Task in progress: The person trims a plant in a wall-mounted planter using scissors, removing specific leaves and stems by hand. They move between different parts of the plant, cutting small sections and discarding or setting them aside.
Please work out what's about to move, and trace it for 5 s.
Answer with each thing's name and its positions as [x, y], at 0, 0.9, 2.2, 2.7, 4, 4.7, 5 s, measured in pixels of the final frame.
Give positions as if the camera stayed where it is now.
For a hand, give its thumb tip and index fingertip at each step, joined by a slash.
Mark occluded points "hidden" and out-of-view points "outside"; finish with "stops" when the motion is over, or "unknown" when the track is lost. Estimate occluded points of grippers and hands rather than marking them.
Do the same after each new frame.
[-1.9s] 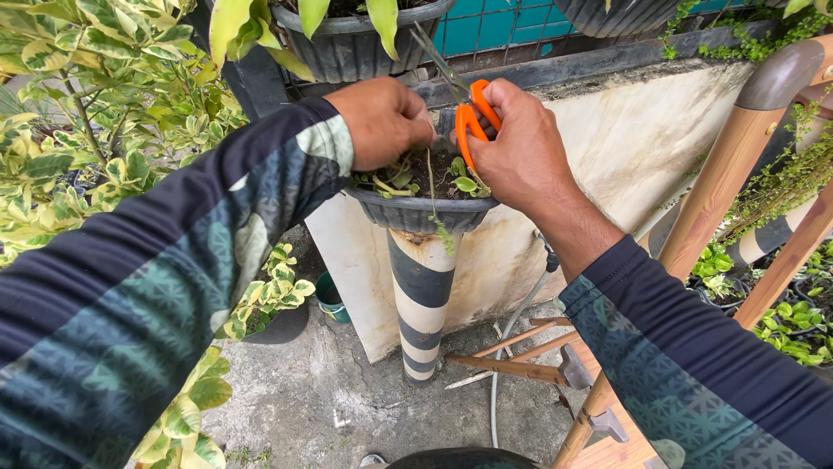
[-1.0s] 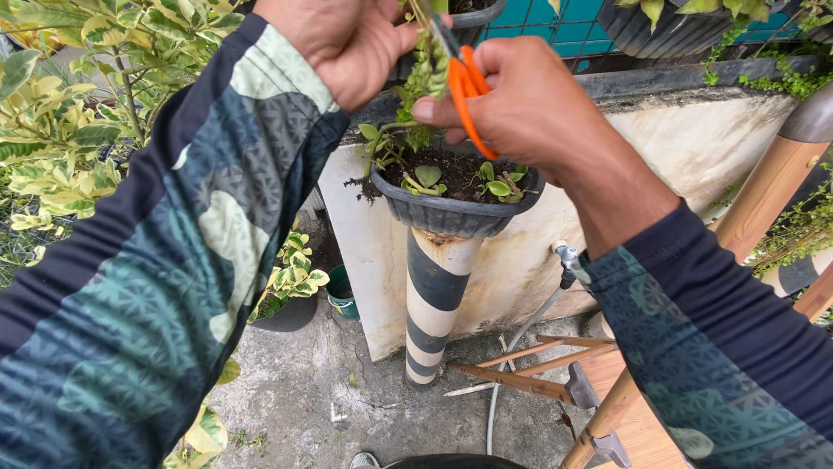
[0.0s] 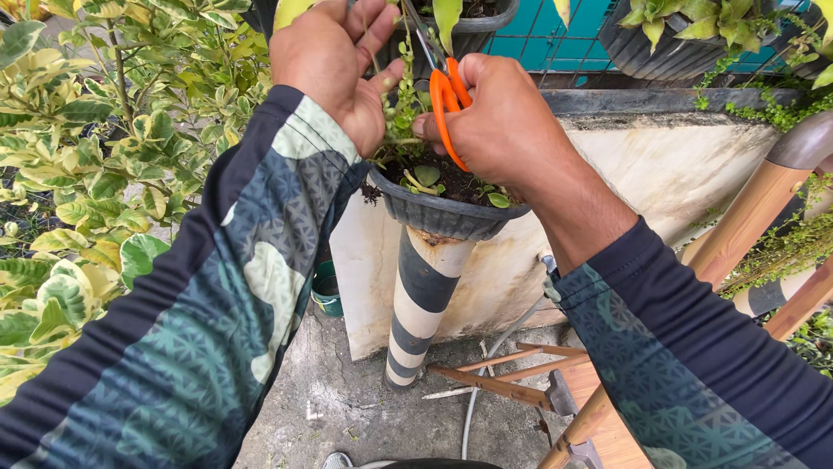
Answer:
orange-handled scissors: [440, 76] [450, 63] [453, 76] [424, 65] [619, 107] [445, 146] [460, 141]
broad-leaved plant cutting with roots: [401, 133] [409, 121] [378, 125] [339, 96] [289, 57] [282, 92] [249, 114]
thin sprig with tiny leaves: [387, 104] [375, 66] outside hidden hidden hidden hidden
left hand: outside [391, 66]/[398, 58] outside/[94, 465] outside [341, 87]/[352, 101] [325, 89]/[335, 85] [292, 113]/[304, 109]
right hand: [417, 129]/[446, 115] [430, 116]/[444, 98] [411, 99]/[425, 85] [369, 63]/[375, 59] [612, 145]/[584, 111] [464, 169]/[467, 151] [483, 171]/[473, 149]

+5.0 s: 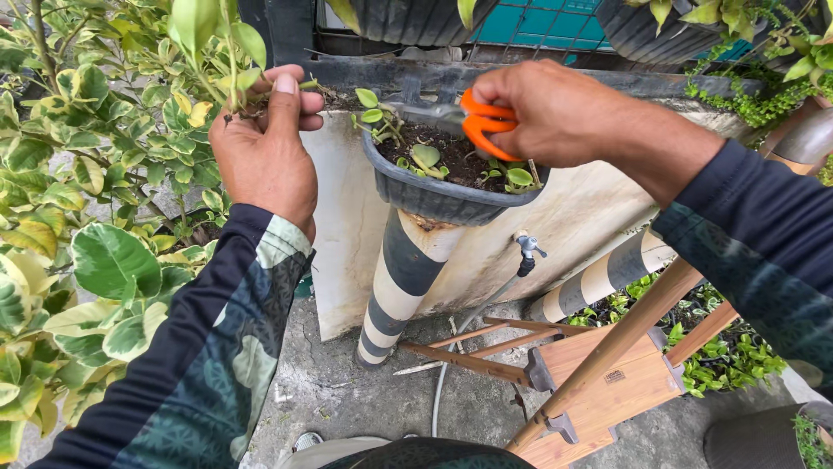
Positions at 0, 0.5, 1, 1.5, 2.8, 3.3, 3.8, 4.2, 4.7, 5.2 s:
orange-handled scissors: [469, 115] [236, 7] [537, 66] [427, 111] [521, 128] [475, 115] [515, 96] [476, 123] [514, 116] [518, 132]
broad-leaved plant cutting with roots: [229, 70] [163, 188] [226, 121] [254, 96] [310, 84] [348, 99] [338, 108] [341, 102] [339, 105] [335, 106]
left hand: [283, 72]/[297, 68] [219, 185]/[238, 182] [286, 128]/[308, 128] [317, 108]/[342, 107] [387, 115]/[367, 102] [393, 127]/[370, 113] [392, 131]/[367, 123] [398, 133]/[378, 116] [393, 130]/[370, 117] [393, 132]/[370, 120]
right hand: [493, 148]/[482, 124] [271, 75]/[293, 43] [534, 106]/[520, 102] [442, 145]/[458, 113] [529, 130]/[555, 117] [484, 126]/[490, 102] [521, 106]/[533, 88] [485, 121]/[498, 94] [517, 125]/[523, 104] [516, 126]/[528, 109]

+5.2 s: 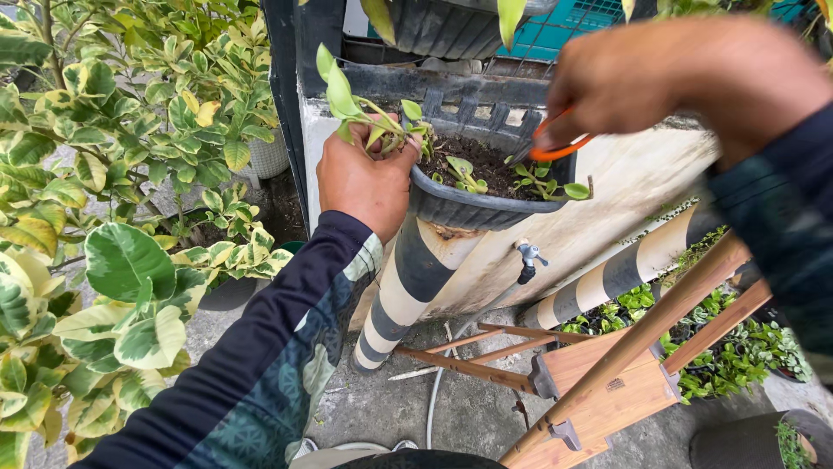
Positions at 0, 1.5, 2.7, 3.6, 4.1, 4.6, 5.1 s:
orange-handled scissors: [538, 146] [527, 173] [513, 158] [520, 148] [541, 111] [536, 126] [523, 147]
right hand: [537, 140]/[548, 124] [530, 163]/[562, 160] [538, 160]/[537, 129] [547, 148]/[534, 122] [543, 132]/[537, 103] [553, 132]/[541, 106] [548, 144]/[541, 118]

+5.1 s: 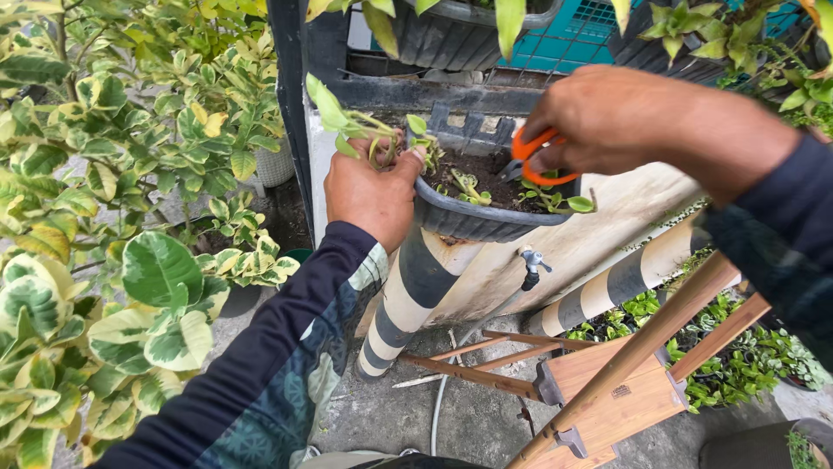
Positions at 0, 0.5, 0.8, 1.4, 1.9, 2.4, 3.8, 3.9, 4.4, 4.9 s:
orange-handled scissors: [523, 159] [551, 156] [554, 163] [563, 150] [547, 168] [554, 158] [551, 152] [559, 147] [555, 157] [570, 149]
broad-leaved plant cutting with roots: [351, 125] [333, 46] [457, 56] [502, 111] [483, 187] [464, 186] [476, 173] [479, 178] [475, 201] [463, 201]
left hand: [415, 152]/[393, 143] [385, 101]/[407, 86] [475, 106]/[487, 103] [476, 137]/[483, 135] [464, 147]/[485, 149] [472, 153]/[463, 146] [488, 136]/[470, 144] [488, 137]/[470, 144] [493, 171]/[471, 157] [479, 167]/[460, 152]
right hand: [548, 157]/[540, 131] [565, 165]/[566, 134] [564, 177]/[570, 147] [579, 162]/[580, 129] [567, 183]/[566, 145] [572, 171]/[574, 135] [569, 172]/[561, 138] [571, 171]/[563, 135] [573, 176]/[581, 146] [588, 163]/[598, 138]

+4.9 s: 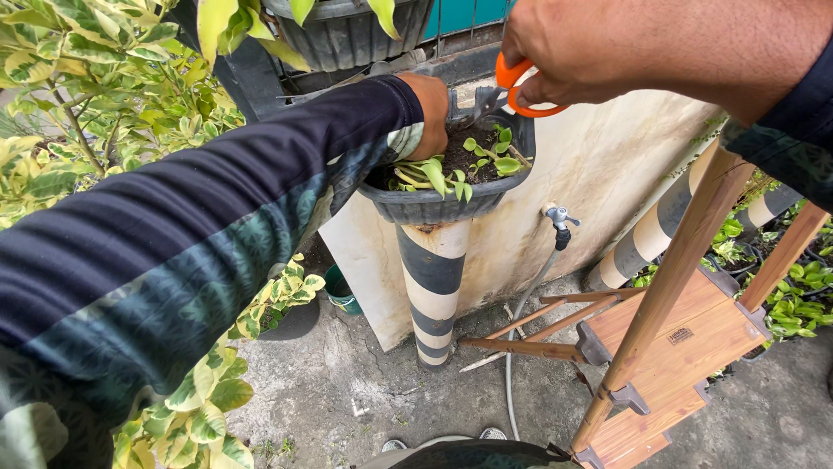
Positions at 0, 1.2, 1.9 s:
left hand: [434, 137]/[415, 127] [450, 151]/[420, 143] [443, 164]/[429, 140]
right hand: [531, 99]/[535, 67] [535, 92]/[539, 47] [527, 111]/[527, 81]

